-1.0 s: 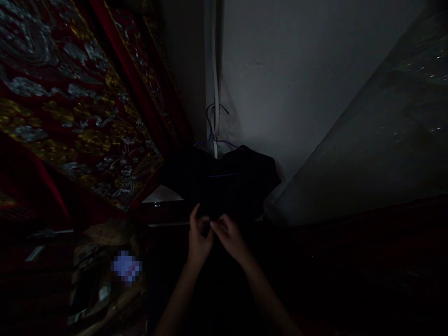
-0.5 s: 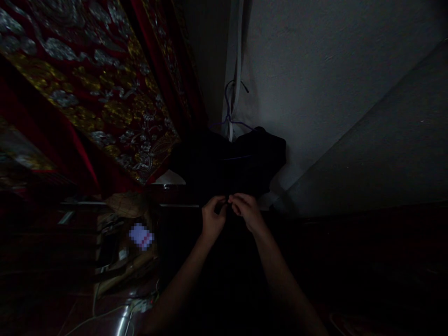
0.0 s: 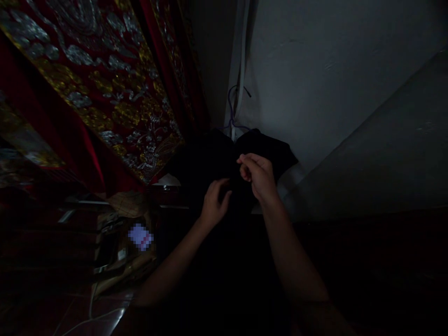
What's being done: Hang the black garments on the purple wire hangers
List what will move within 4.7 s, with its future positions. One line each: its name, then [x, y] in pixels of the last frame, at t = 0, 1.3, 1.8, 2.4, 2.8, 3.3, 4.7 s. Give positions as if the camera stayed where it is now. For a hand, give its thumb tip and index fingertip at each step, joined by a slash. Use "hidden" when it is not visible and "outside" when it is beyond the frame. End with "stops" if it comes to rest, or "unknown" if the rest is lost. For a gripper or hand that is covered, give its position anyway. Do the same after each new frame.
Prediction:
black garment: [230, 205] [216, 196] [224, 205] [228, 233] [228, 229] [220, 218] [231, 207]
right hand: [239, 152]/[238, 162] [228, 181]/[229, 189] [239, 196]/[240, 203] [223, 204]/[220, 191] [238, 176]/[229, 167] [247, 161]/[248, 166] [327, 139]/[287, 145]

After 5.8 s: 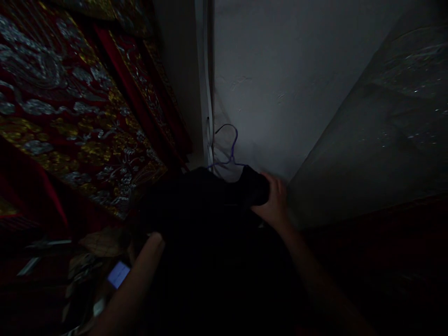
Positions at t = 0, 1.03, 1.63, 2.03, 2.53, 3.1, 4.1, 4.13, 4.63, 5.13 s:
black garment: [210, 243] [215, 225] [202, 228] [215, 225] [214, 228] [214, 225] [215, 230] [215, 230] [207, 223] [213, 229]
purple wire hanger: [230, 163] [217, 152] stops
right hand: [249, 199]/[259, 173] [240, 210]/[242, 200] [216, 228]/[217, 243] [214, 224]/[215, 240] [209, 217]/[217, 231] [217, 231]/[217, 242] [218, 184]/[216, 194] [218, 184]/[216, 195] [221, 202]/[219, 211] [223, 217]/[222, 227]

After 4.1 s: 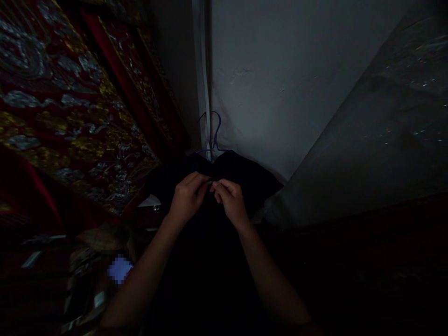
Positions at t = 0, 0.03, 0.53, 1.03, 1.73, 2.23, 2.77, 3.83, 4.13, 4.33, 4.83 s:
black garment: [211, 229] [211, 229] [204, 221] [211, 227] [216, 261] [202, 254] [210, 255] [218, 237] [218, 235] [222, 238] [223, 226]
purple wire hanger: [214, 149] [214, 149] [214, 149] [214, 149] [214, 149] [214, 149] [223, 158] [212, 152] [214, 151] [212, 152] [209, 140]
left hand: [209, 183]/[213, 184] [209, 184]/[213, 184] [186, 171]/[187, 170] [180, 211]/[179, 212] [210, 228]/[215, 219] [167, 222]/[170, 225] [185, 175]/[190, 166] [183, 164]/[188, 164] [181, 166]/[183, 168] [182, 160]/[182, 166] [183, 153]/[179, 156]
right hand: [215, 182]/[213, 193] [215, 182]/[213, 193] [218, 200]/[216, 209] [221, 215]/[219, 225] [214, 221]/[208, 214] [219, 182]/[220, 187] [235, 200]/[229, 192] unknown

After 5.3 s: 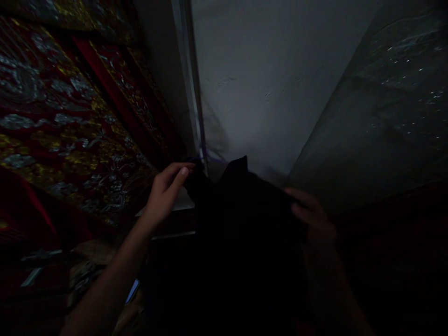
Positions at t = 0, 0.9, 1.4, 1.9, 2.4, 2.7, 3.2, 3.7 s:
black garment: [234, 238] [192, 242] [210, 238] [207, 232] [216, 242] [216, 238] [202, 232] [210, 231]
purple wire hanger: [204, 157] [156, 174] [189, 162] [189, 153] [197, 159] stops
left hand: [188, 167]/[195, 166] [158, 175]/[157, 175] [192, 209]/[200, 199] [179, 201]/[172, 198] [196, 211]/[191, 212] [189, 221]/[189, 222] [192, 225]/[193, 225] [208, 238]/[211, 233]
right hand: [282, 204]/[276, 192] [232, 167]/[231, 171] [261, 161]/[261, 164] [254, 154]/[252, 155] [270, 171]/[265, 174] [262, 195]/[271, 192] [200, 224]/[206, 237] [209, 229]/[213, 241]

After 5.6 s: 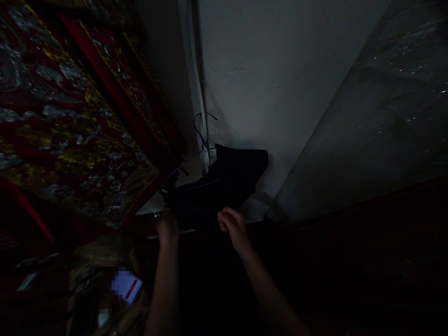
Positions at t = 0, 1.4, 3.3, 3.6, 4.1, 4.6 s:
black garment: [210, 224] [207, 266] [221, 237] [220, 244] [207, 272] [230, 220]
purple wire hanger: [205, 151] [205, 151] [203, 155] [174, 162] [184, 202] [236, 133]
left hand: [170, 204]/[169, 210] [174, 248]/[172, 244] [170, 171]/[172, 170] [168, 167]/[169, 168] [218, 193]/[224, 197] [176, 208]/[183, 212]
right hand: [219, 212]/[220, 221] [218, 202]/[218, 195] [283, 156]/[259, 165] [268, 177]/[237, 188] [239, 192]/[234, 181] [297, 160]/[291, 156]

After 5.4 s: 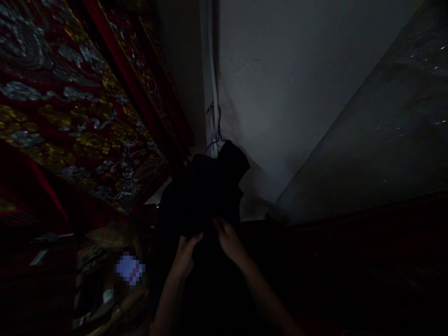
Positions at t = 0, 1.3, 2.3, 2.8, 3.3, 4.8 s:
black garment: [203, 229] [219, 225] [217, 226] [216, 220] [209, 220] [213, 247]
left hand: [201, 232]/[194, 227] [216, 219]/[216, 220] [216, 178]/[216, 178] [212, 175]/[211, 176] [150, 172]/[153, 178] [168, 217]/[172, 215]
right hand: [216, 218]/[212, 223] [222, 166]/[218, 176] [219, 179]/[218, 190] [217, 178]/[218, 189] [220, 213]/[220, 223] [237, 177]/[243, 186]

